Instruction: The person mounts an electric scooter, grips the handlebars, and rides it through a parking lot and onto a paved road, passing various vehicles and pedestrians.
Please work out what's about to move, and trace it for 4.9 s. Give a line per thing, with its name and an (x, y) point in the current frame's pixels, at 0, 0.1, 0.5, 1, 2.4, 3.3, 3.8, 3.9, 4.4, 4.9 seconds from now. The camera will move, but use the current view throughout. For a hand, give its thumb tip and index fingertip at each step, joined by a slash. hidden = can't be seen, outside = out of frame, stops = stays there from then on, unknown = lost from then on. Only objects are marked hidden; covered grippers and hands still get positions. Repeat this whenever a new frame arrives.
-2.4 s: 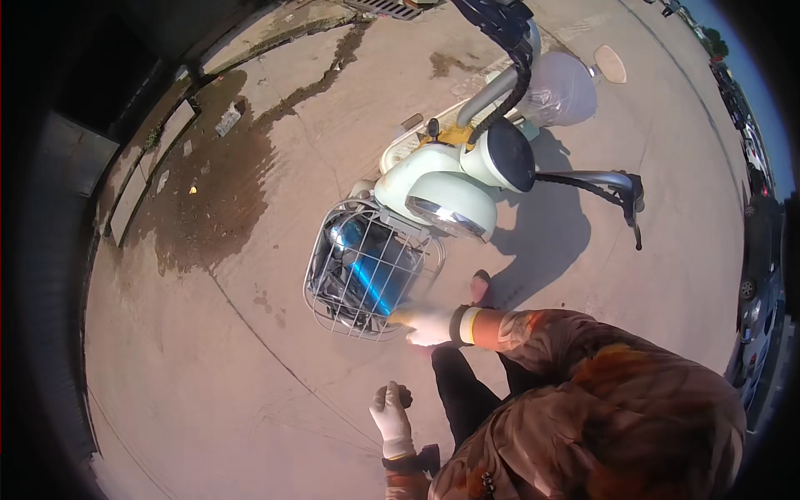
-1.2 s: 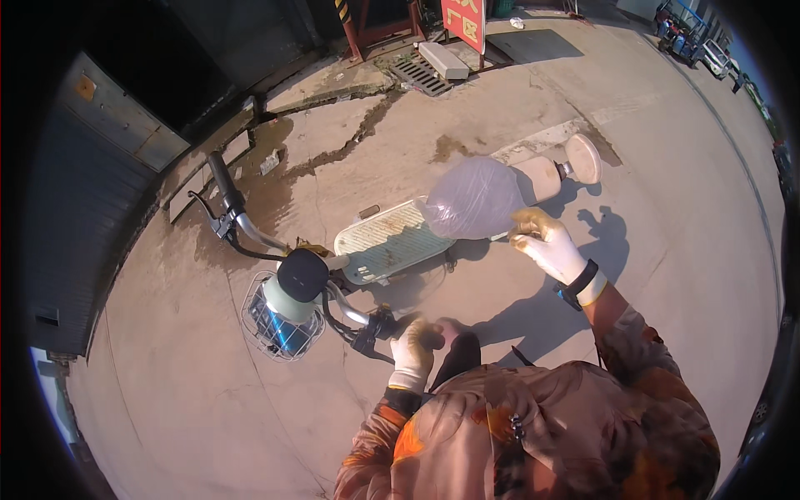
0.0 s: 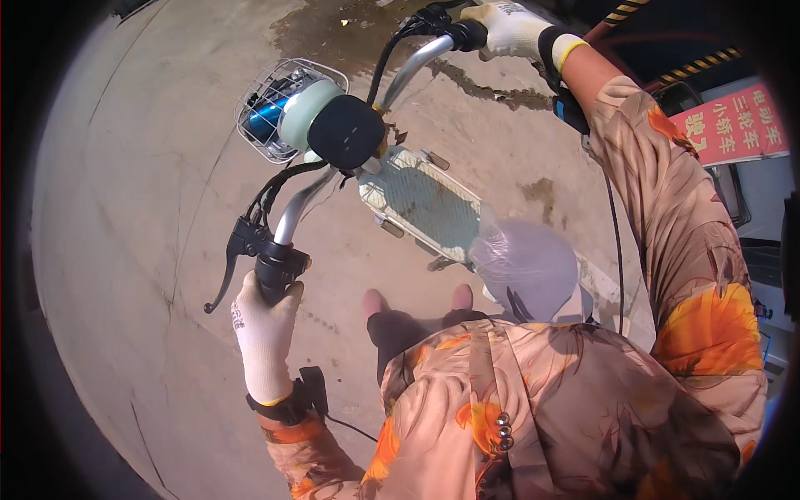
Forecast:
pale green electric scooter with wire basket: (375, 162) (372, 160) (410, 180) (543, 256) (632, 240) (532, 194) (524, 213) (519, 211) (523, 197) (541, 186)
left hand: (293, 284)/(278, 277) (282, 278)/(268, 270) (330, 281)/(316, 277) (505, 343)/(488, 329) (633, 358)/(628, 348) (556, 311)/(548, 298) (542, 338)/(535, 327) (537, 336)/(531, 324) (532, 317)/(527, 307) (555, 308)/(545, 290)
right hand: (494, 53)/(476, 35) (496, 48)/(478, 33) (511, 66)/(495, 51) (650, 171)/(645, 157) (728, 153)/(729, 138) (579, 66)/(561, 45) (574, 72)/(554, 53) (570, 70)/(550, 53) (561, 60)/(542, 45) (584, 60)/(568, 42)

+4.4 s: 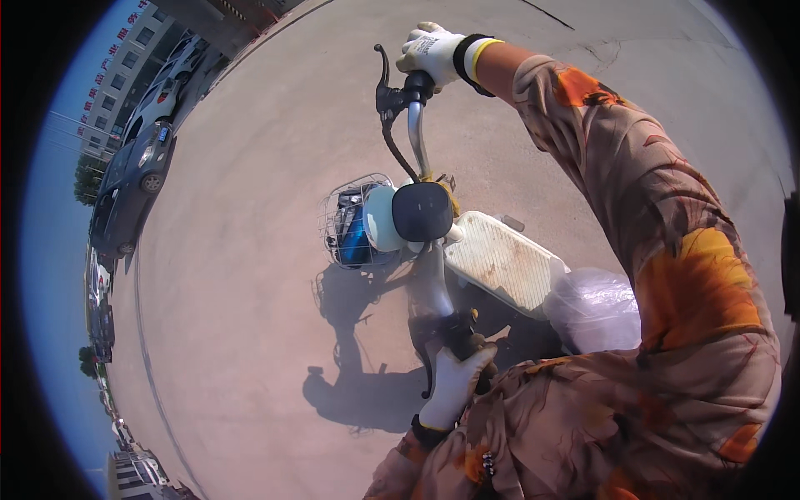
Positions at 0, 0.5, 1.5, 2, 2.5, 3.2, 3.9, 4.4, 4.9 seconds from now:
pale green electric scooter with wire basket: (438, 232) (451, 217) (459, 263) (428, 249) (407, 255) (416, 322) (413, 348) (418, 366) (408, 364)
left hand: (490, 344)/(481, 337) (509, 326)/(492, 313) (491, 350)/(479, 360) (468, 332)/(459, 343) (437, 330)/(425, 339) (441, 424)/(436, 431) (455, 431)/(452, 438) (451, 462)/(446, 468) (434, 465)/(430, 470)
right hand: (439, 83)/(417, 75) (462, 76)/(442, 64) (425, 132)/(410, 122) (366, 145)/(353, 141) (341, 134)/(327, 129) (366, 218)/(352, 215) (348, 270)/(334, 271) (352, 282)/(343, 282) (358, 273)/(344, 272)

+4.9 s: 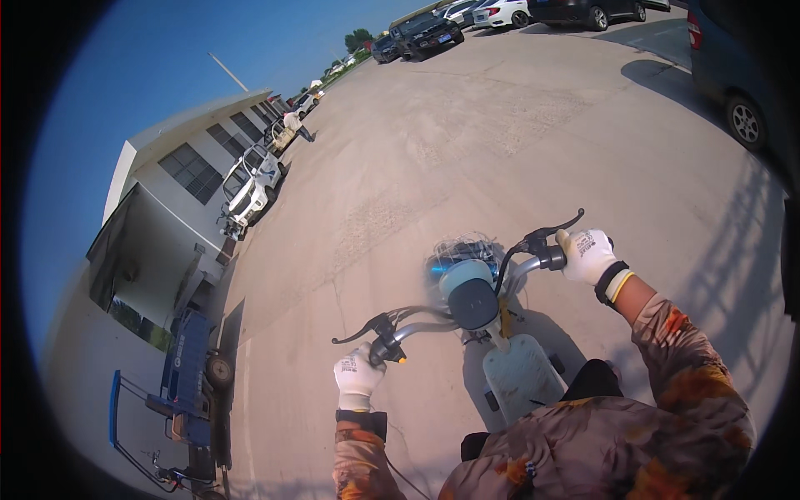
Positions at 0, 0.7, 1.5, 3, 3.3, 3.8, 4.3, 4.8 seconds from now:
pale green electric scooter with wire basket: (488, 324) (485, 307) (480, 312) (486, 280) (482, 263) (474, 297) (479, 285) (495, 294)
left hand: (376, 357)/(370, 353) (387, 356)/(379, 352) (382, 355)/(375, 352) (381, 326)/(374, 322) (377, 316)/(370, 312) (380, 335)/(374, 333) (387, 329)/(380, 327) (388, 340)/(381, 338)
right hand: (571, 258)/(567, 244) (556, 228)/(550, 215) (552, 241)/(548, 228) (553, 209)/(549, 199) (547, 192)/(543, 181) (542, 229)/(538, 219) (544, 220)/(541, 211) (564, 224)/(561, 211)

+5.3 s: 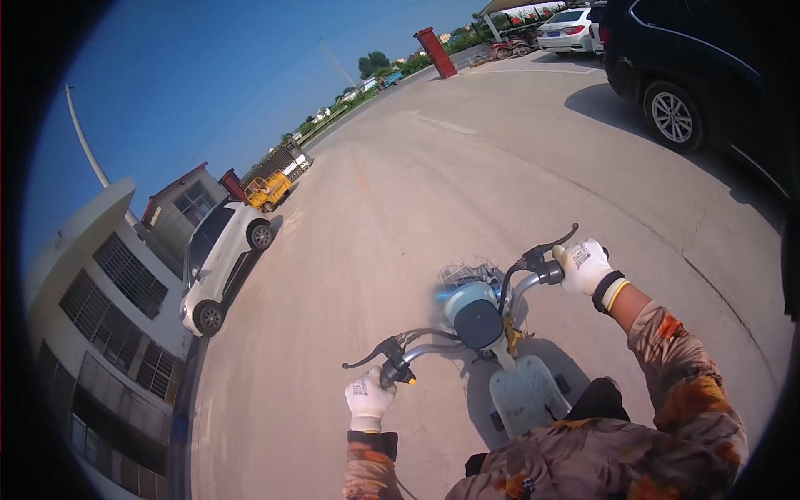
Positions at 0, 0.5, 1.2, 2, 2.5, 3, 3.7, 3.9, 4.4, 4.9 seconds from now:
pale green electric scooter with wire basket: (494, 343) (480, 367) (460, 364) (443, 405) (434, 372) (408, 389) (412, 398) (423, 395) (416, 400) (421, 385)
left hand: (388, 379)/(380, 377) (377, 397)/(367, 393) (361, 387)/(353, 384) (371, 422)/(362, 417) (358, 392)/(349, 387) (331, 403)/(325, 398) (336, 410)/(329, 401) (345, 411)/(337, 403) (339, 416)/(330, 411) unknown
right hand: (567, 272)/(565, 260) (559, 289)/(558, 274) (547, 293)/(546, 278) (514, 341)/(520, 326) (512, 302)/(514, 289) (498, 318)/(503, 300) (502, 330)/(502, 315) (511, 323)/(509, 306) (507, 327)/(503, 310) (495, 321)/(496, 309)

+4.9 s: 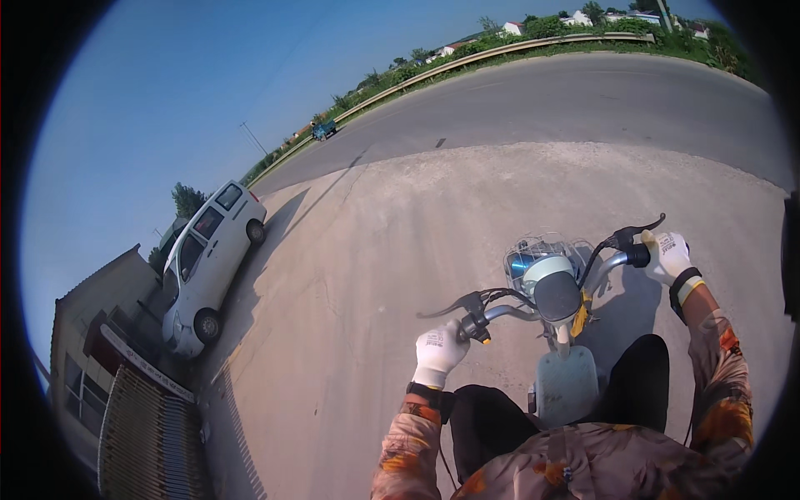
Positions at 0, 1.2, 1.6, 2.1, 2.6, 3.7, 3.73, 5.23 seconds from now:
pale green electric scooter with wire basket: (561, 321) (591, 229) (608, 186) (562, 183) (555, 175) (470, 160) (467, 160) (452, 167)
right hand: (650, 257)/(650, 246) (620, 191)/(613, 182) (614, 158)/(608, 148) (591, 142)/(584, 138) (581, 135)/(578, 133) (491, 128)/(489, 126) (487, 128)/(485, 126) (472, 135)/(472, 135)

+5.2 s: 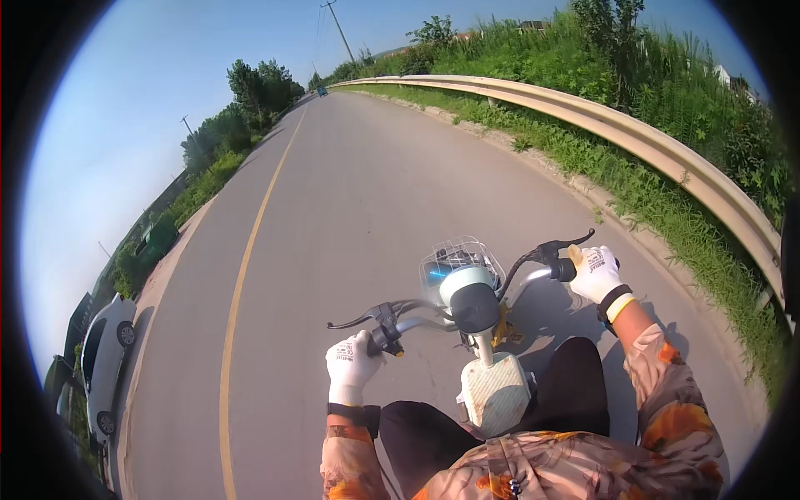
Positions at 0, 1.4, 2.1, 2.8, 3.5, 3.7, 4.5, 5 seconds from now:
pale green electric scooter with wire basket: (480, 332) (491, 313) (488, 310) (493, 306) (502, 298) (496, 297) (498, 293) (488, 305)
left hand: (375, 345)/(367, 342) (392, 326)/(386, 323) (386, 324)/(378, 320) (388, 320)/(382, 318) (396, 312)/(391, 310) (391, 312)/(386, 313) (398, 312)/(392, 310) (388, 318)/(382, 318)
right hand: (575, 268)/(575, 258) (576, 257)/(575, 251) (577, 254)/(577, 247) (577, 253)/(578, 244) (583, 247)/(582, 237) (577, 245)/(576, 237) (573, 245)/(572, 237) (567, 251)/(569, 245)

